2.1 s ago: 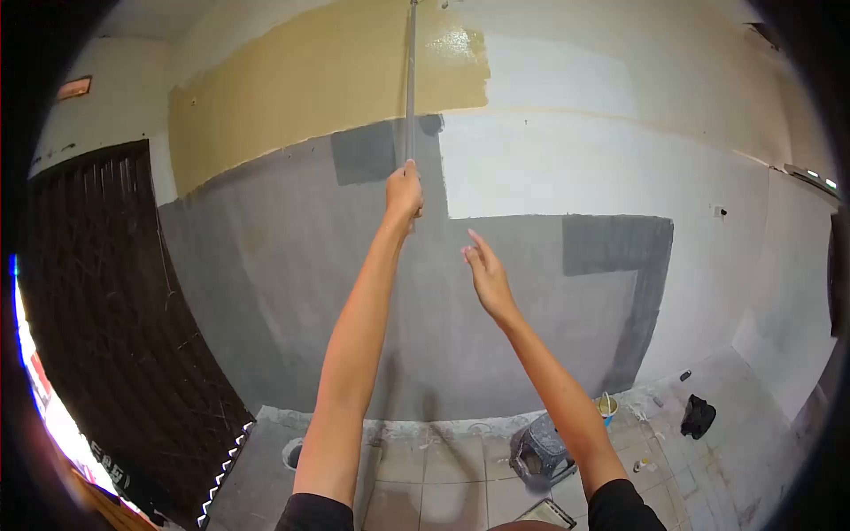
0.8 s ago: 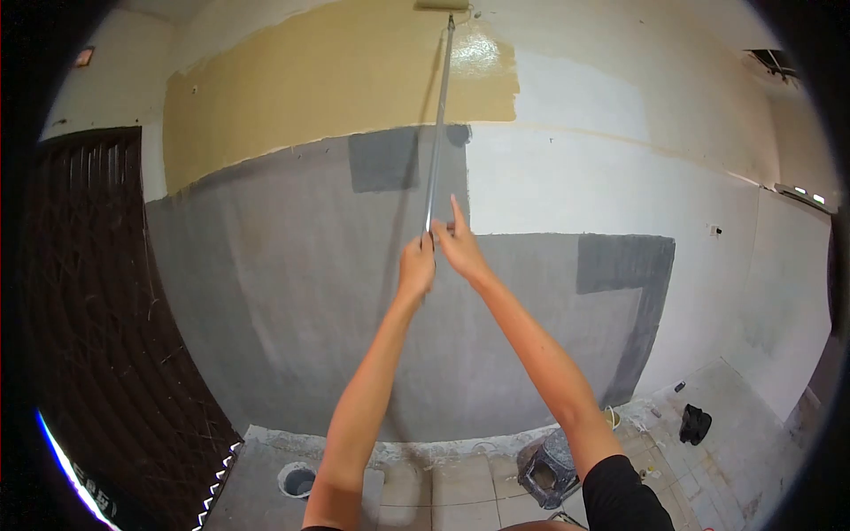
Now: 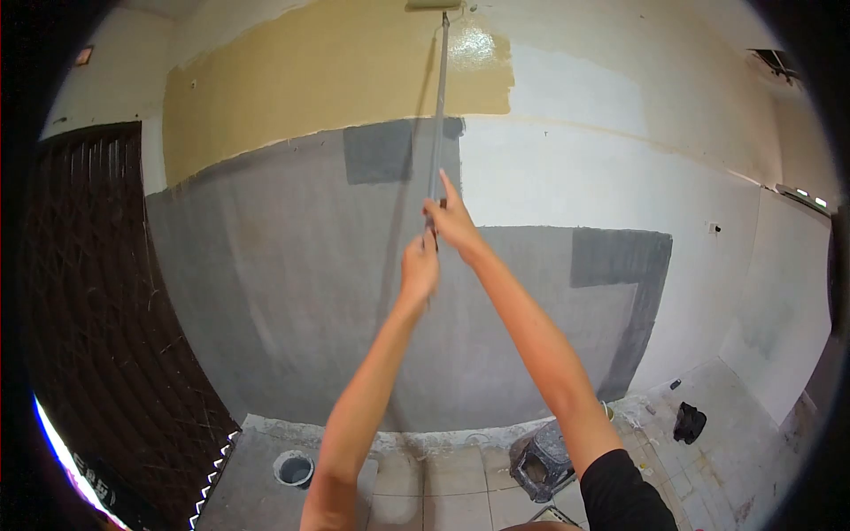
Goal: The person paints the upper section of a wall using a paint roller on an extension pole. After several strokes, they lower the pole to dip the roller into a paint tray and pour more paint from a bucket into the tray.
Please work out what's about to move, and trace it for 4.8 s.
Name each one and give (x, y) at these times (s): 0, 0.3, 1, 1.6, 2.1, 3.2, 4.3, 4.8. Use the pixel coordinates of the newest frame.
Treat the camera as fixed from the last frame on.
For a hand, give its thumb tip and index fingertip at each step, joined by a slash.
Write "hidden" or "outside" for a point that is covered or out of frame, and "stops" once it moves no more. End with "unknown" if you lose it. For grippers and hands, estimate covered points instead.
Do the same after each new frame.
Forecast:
paint roller on extension pole: (440, 104) (435, 105) (434, 250) (396, 190) (414, 151) (400, 213) (537, 200) (531, 258)
left hand: (429, 233)/(440, 250) (414, 209)/(430, 227) (395, 425)/(394, 429) (341, 328)/(337, 339) (384, 288)/(390, 300) (343, 369)/(342, 379) (538, 354)/(545, 364) (532, 421)/(536, 432)
right hand: (427, 199)/(443, 173) (419, 201)/(436, 182) (398, 378)/(397, 389) (359, 268)/(353, 284) (397, 227)/(393, 242) (360, 305)/(357, 319) (535, 293)/(532, 305) (533, 363)/(530, 372)

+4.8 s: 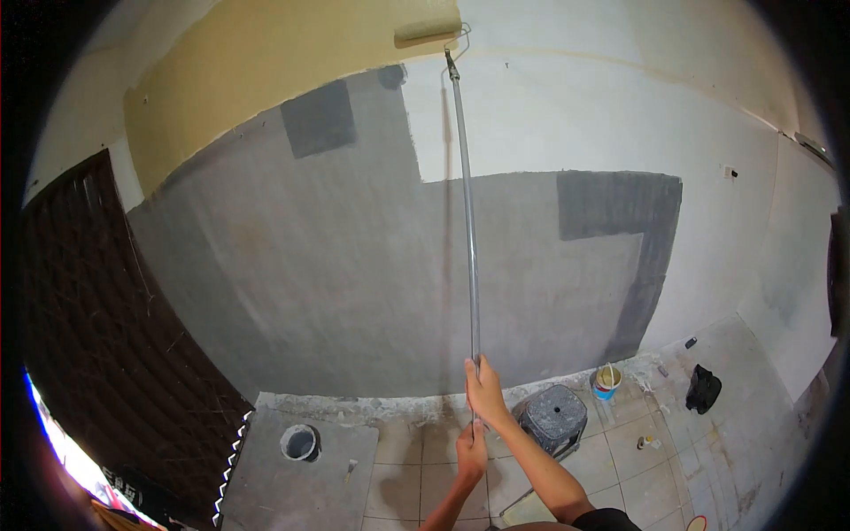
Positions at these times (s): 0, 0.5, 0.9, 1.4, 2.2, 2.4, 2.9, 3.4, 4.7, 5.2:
paint roller on extension pole: (470, 223) (472, 242) (463, 242) (447, 229) (426, 190) (428, 176) (441, 220) (413, 239) (325, 259) (353, 244)
left hand: (477, 423)/(484, 433) (475, 441)/(482, 450) (460, 444)/(465, 452) (434, 439)/(440, 448) (422, 388)/(429, 402) (430, 380)/(440, 392) (433, 420)/(439, 430) (389, 431)/(392, 443) (295, 422)/(297, 431) (342, 424)/(348, 430)
right hand: (468, 360)/(468, 370) (468, 384)/(468, 393) (454, 385)/(452, 391) (430, 381)/(430, 391) (415, 308)/(417, 322) (421, 295)/(423, 310) (427, 356)/(427, 368) (386, 372)/(387, 383) (302, 355)/(305, 368) (341, 342)/(345, 357)

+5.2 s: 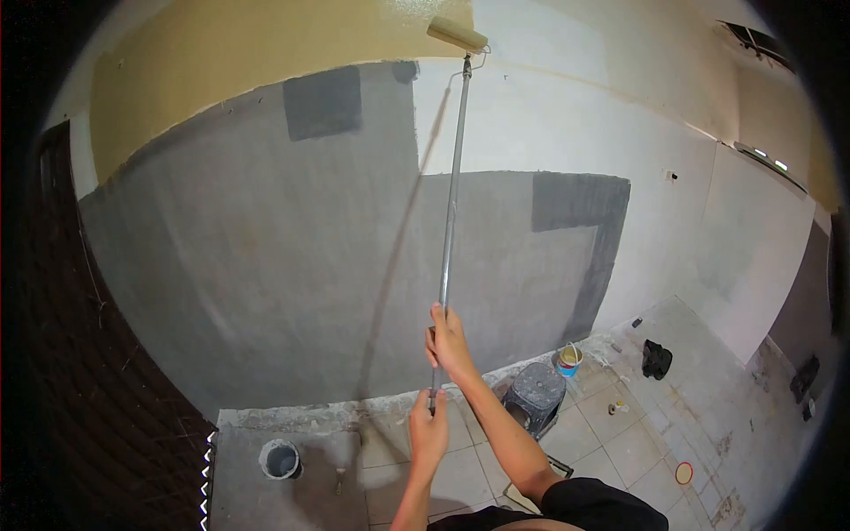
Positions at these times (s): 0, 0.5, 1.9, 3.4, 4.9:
paint roller on extension pole: (452, 206) (508, 213) (526, 222) (497, 223) (513, 222)
left hand: (442, 391)/(441, 400) (523, 400)/(526, 410) (551, 396)/(555, 404) (504, 403)/(503, 415) (533, 396)/(535, 406)
right hand: (437, 302)/(435, 320) (514, 327)/(512, 339) (542, 330)/(541, 342) (497, 338)/(494, 352) (524, 331)/(522, 346)

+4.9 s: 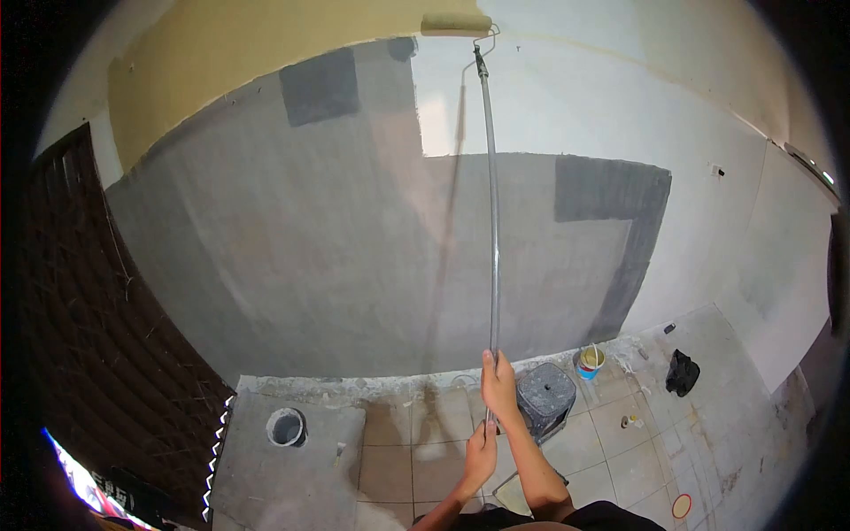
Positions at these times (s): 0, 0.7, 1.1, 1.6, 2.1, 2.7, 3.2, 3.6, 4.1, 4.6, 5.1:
paint roller on extension pole: (494, 219) (499, 217) (492, 214) (465, 143) (470, 198) (475, 79) (502, 165) (512, 179) (506, 70) (494, 207) (461, 99)
left hand: (491, 423)/(495, 432) (497, 424)/(499, 434) (488, 422)/(491, 432) (456, 351)/(463, 370) (464, 406)/(472, 403) (472, 218)/(478, 249) (496, 335)/(504, 357) (500, 353)/(509, 375) (496, 207)/(503, 239) (477, 400)/(485, 421) (427, 266)/(434, 303)
right hand: (488, 352)/(486, 366) (493, 354)/(492, 367) (485, 351)/(485, 365) (453, 277)/(448, 283) (460, 370)/(452, 364) (531, 352)/(517, 335) (538, 327)/(533, 311) (541, 329)/(535, 312) (557, 333)/(547, 316) (510, 352)/(504, 335) (500, 364)/(494, 346)

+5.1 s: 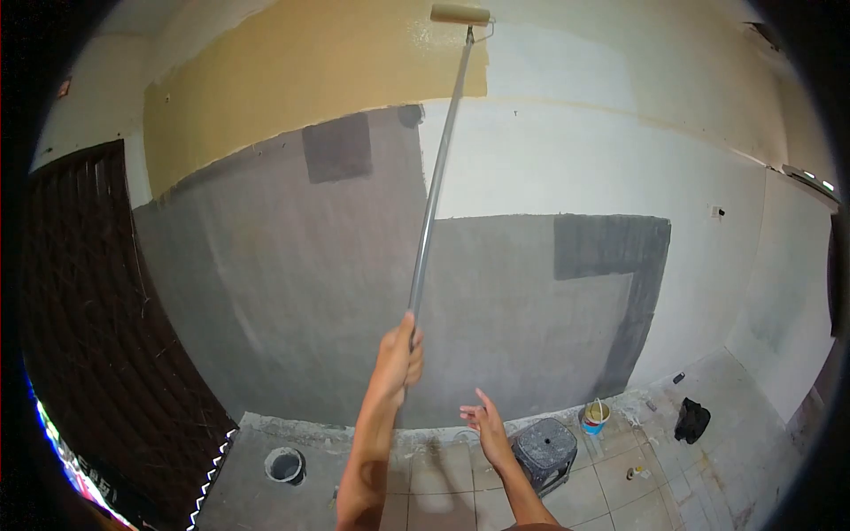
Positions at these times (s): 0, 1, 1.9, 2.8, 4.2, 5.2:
paint roller on extension pole: (438, 173) (550, 200) (518, 167) (493, 189) (480, 211) (469, 156)
left hand: (408, 311)/(413, 343) (564, 353)/(571, 377) (517, 291)/(528, 319) (479, 353)/(485, 380) (467, 393)/(469, 415) (472, 306)/(480, 330)
right hand: (479, 405)/(477, 390) (569, 399)/(566, 383) (546, 331)/(556, 302) (485, 263)/(496, 242) (471, 315)/(484, 296) (473, 228)/(486, 210)

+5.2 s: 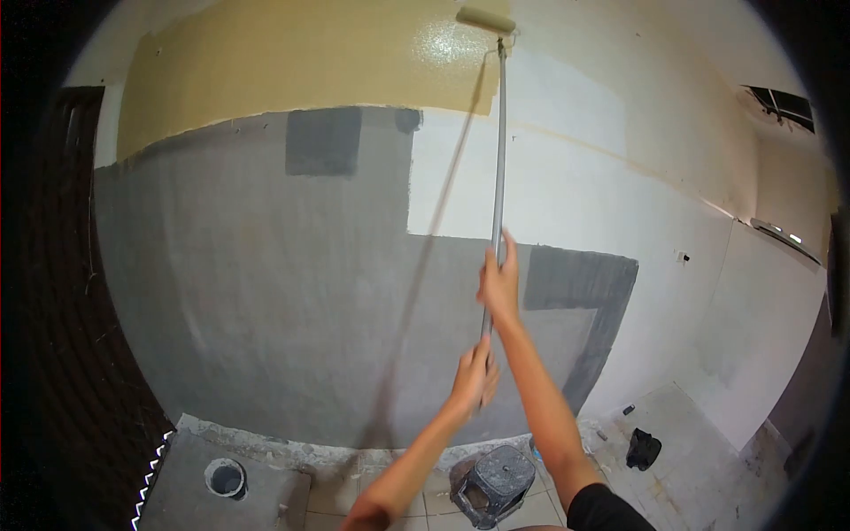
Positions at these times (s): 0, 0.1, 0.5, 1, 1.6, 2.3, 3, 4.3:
paint roller on extension pole: (501, 173) (501, 200) (494, 263) (511, 146) (512, 149) (517, 253) (536, 97) (498, 288)
left hand: (483, 336)/(489, 362) (479, 386)/(484, 410) (463, 463)/(466, 481) (495, 267)/(500, 301) (503, 274)/(513, 308) (493, 439)/(499, 460) (536, 190)/(547, 223) (477, 479)/(488, 494)
right hand: (490, 251)/(502, 233) (487, 305)/(499, 283) (472, 395)/(486, 375) (502, 188)/(510, 176) (506, 211)/(511, 195) (504, 376)/(514, 360) (526, 133)/(525, 125) (490, 423)/(499, 404)

